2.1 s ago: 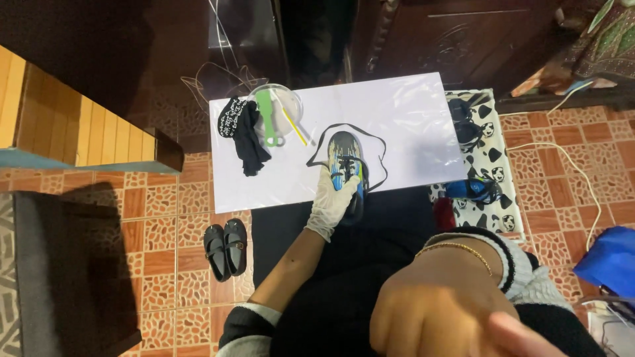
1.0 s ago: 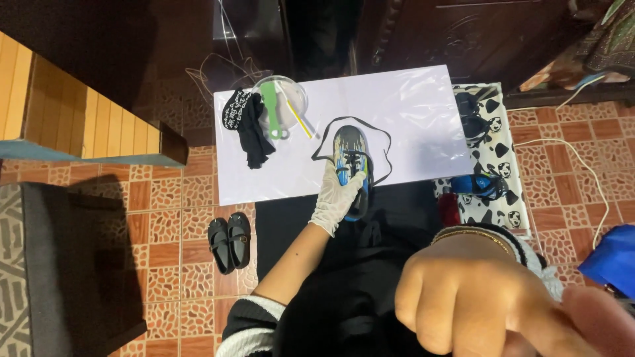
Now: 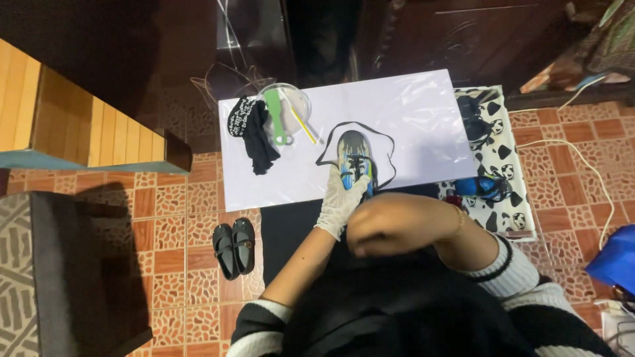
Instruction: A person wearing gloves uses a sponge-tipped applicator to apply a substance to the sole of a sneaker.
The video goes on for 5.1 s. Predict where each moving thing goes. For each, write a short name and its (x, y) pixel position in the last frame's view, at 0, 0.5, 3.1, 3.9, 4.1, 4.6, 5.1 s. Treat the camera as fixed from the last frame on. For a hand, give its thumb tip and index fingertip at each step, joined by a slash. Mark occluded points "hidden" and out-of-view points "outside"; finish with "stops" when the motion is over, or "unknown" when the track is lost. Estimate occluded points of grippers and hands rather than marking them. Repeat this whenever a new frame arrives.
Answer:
blue and black sneaker: (355, 167) (356, 169) (372, 171) (353, 161) (367, 159) stops
left hand: (376, 173)/(349, 163) (374, 174)/(352, 166) (377, 177)/(364, 168) (362, 172)/(347, 161) (371, 171)/(357, 161) stops
right hand: (355, 246)/(353, 256) (359, 230)/(371, 236) unknown

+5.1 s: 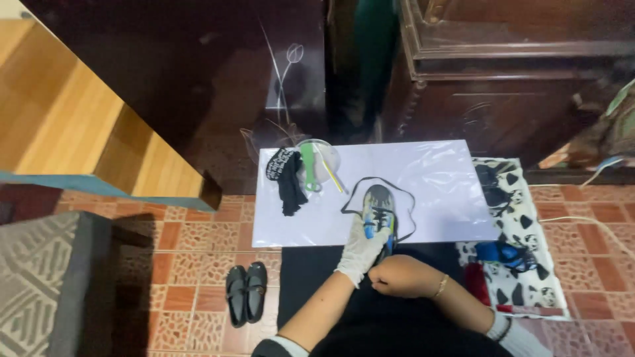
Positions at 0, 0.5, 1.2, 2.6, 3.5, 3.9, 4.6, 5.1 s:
blue and black sneaker: (379, 219) (378, 220) (372, 229) (376, 197) (372, 212) (374, 217) (372, 210) (373, 221)
black shoelace: (380, 212) (380, 212) (380, 212) (394, 193) (394, 207) (398, 204) (381, 196) (415, 209)
left hand: (383, 228)/(368, 217) (388, 226)/(360, 213) (393, 237)/(362, 223) (373, 211)/(360, 181) (365, 230)/(353, 197) (362, 226)/(354, 197) (372, 228)/(364, 198) (365, 231)/(357, 204)
right hand: (372, 286)/(382, 287) (367, 283)/(382, 289) (375, 279)/(383, 285) (393, 213)/(394, 204) (391, 218)/(388, 207) (415, 202)/(415, 207) (380, 219)/(381, 215) (506, 191)/(506, 192)

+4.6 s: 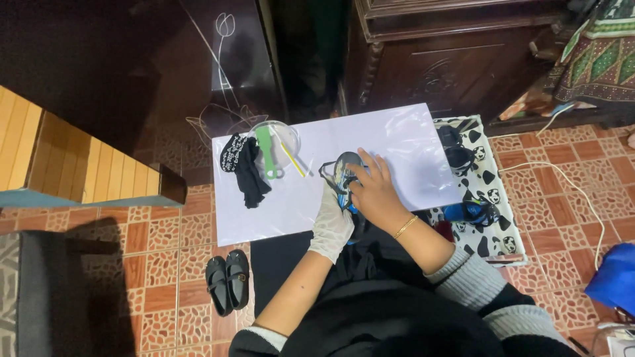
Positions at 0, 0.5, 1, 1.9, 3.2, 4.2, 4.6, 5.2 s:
blue and black sneaker: (345, 185) (348, 196) (346, 190) (349, 186) (348, 188) (355, 178) stops
black shoelace: (343, 177) (388, 178) (392, 179) (391, 179) (390, 178) (373, 176) (380, 188) (376, 176)
left hand: (348, 204)/(335, 174) (343, 208)/(331, 182) (351, 207)/(336, 179) (359, 207)/(338, 178) (350, 205)/(340, 183) (381, 202)/(348, 164) (368, 198)/(337, 160) (370, 203)/(334, 158)
right hand: (354, 193)/(354, 190) (477, 140)/(477, 142) (353, 202)/(354, 195) (360, 204)/(358, 199) (359, 196)/(355, 186) (371, 174)/(367, 171) (378, 176)/(373, 176) (379, 169)/(384, 146)

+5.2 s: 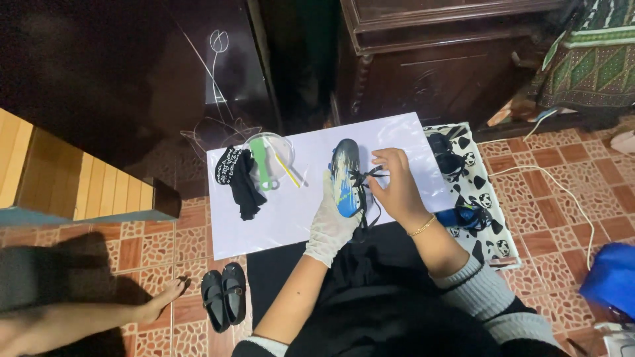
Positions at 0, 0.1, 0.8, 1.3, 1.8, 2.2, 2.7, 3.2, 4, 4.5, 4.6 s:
blue and black sneaker: (348, 182) (348, 183) (351, 186) (346, 186) (344, 196) (341, 193) (342, 194) (347, 203) (340, 201) (342, 205) (344, 209)
black shoelace: (368, 183) (367, 180) (371, 179) (360, 186) (369, 198) (359, 192) (364, 196) (373, 179) (358, 183) (376, 178) (387, 182)
left hand: (362, 210)/(326, 167) (365, 209)/(326, 168) (368, 211)/(334, 172) (366, 212)/(330, 174) (361, 213)/(332, 185) (362, 217)/(328, 189) (348, 218)/(326, 191) (356, 217)/(331, 194) (354, 222)/(325, 195) stops
right hand: (372, 177)/(375, 154) (368, 179)/(378, 160) (393, 154)/(391, 151) (358, 186)/(359, 185) (370, 176)/(366, 166) (356, 197)/(354, 193) (371, 170)/(370, 173) (425, 117)/(422, 109) (354, 192)/(356, 194) (427, 129)/(430, 139) (468, 102)/(467, 104)

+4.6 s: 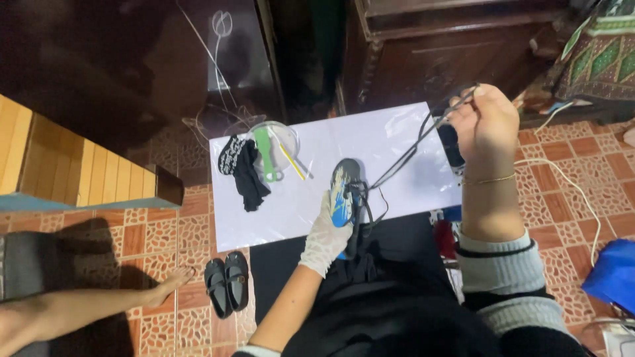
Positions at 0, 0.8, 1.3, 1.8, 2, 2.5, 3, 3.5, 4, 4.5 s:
black shoelace: (390, 174) (370, 173) (372, 171) (376, 173) (378, 172) (382, 180) (381, 174) (383, 177) (376, 176) (373, 187)
left hand: (353, 218)/(327, 185) (362, 213)/(332, 186) (356, 219)/(327, 189) (358, 210)/(339, 190) (355, 213)/(335, 191) (364, 214)/(345, 189) (342, 202)/(332, 181) (350, 211)/(334, 188) (351, 216)/(334, 187) (351, 217)/(335, 190)
right hand: (477, 89)/(477, 92) (355, 204)/(359, 199) (357, 196)/(360, 198) (365, 187)/(365, 194) (358, 191)/(361, 196) (394, 164)/(401, 171) (353, 203)/(350, 195) (365, 203)/(378, 205) (364, 196)/(358, 182) (371, 191)/(372, 185)

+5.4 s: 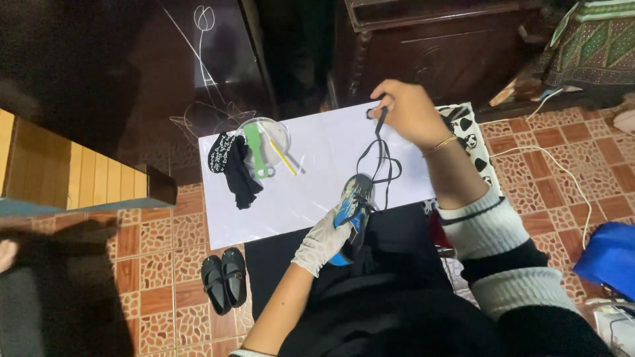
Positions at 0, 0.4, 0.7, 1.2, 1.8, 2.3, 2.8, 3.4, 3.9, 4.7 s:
blue and black sneaker: (353, 213) (350, 212) (349, 211) (350, 214) (349, 207) (354, 211) (351, 211) (350, 210) (350, 209) (322, 209)
black shoelace: (378, 162) (364, 166) (364, 167) (369, 183) (366, 168) (370, 179) (369, 186) (377, 190) (381, 184) (386, 180)
left hand: (359, 219)/(346, 208) (360, 220)/(344, 209) (358, 218)/(342, 207) (341, 211)/(336, 199) (357, 214)/(342, 195) (351, 208)/(341, 197) (351, 208)/(340, 195) (345, 206)/(337, 193) (347, 212)/(335, 196) (320, 205)/(312, 198)
right hand: (376, 118)/(376, 99) (362, 212)/(360, 207) (359, 209)/(360, 205) (389, 220)/(391, 225) (358, 207)/(357, 204) (378, 211)/(382, 215) (398, 192)/(401, 174) (398, 198)/(400, 200) (402, 184)/(409, 166) (454, 169)/(455, 171)

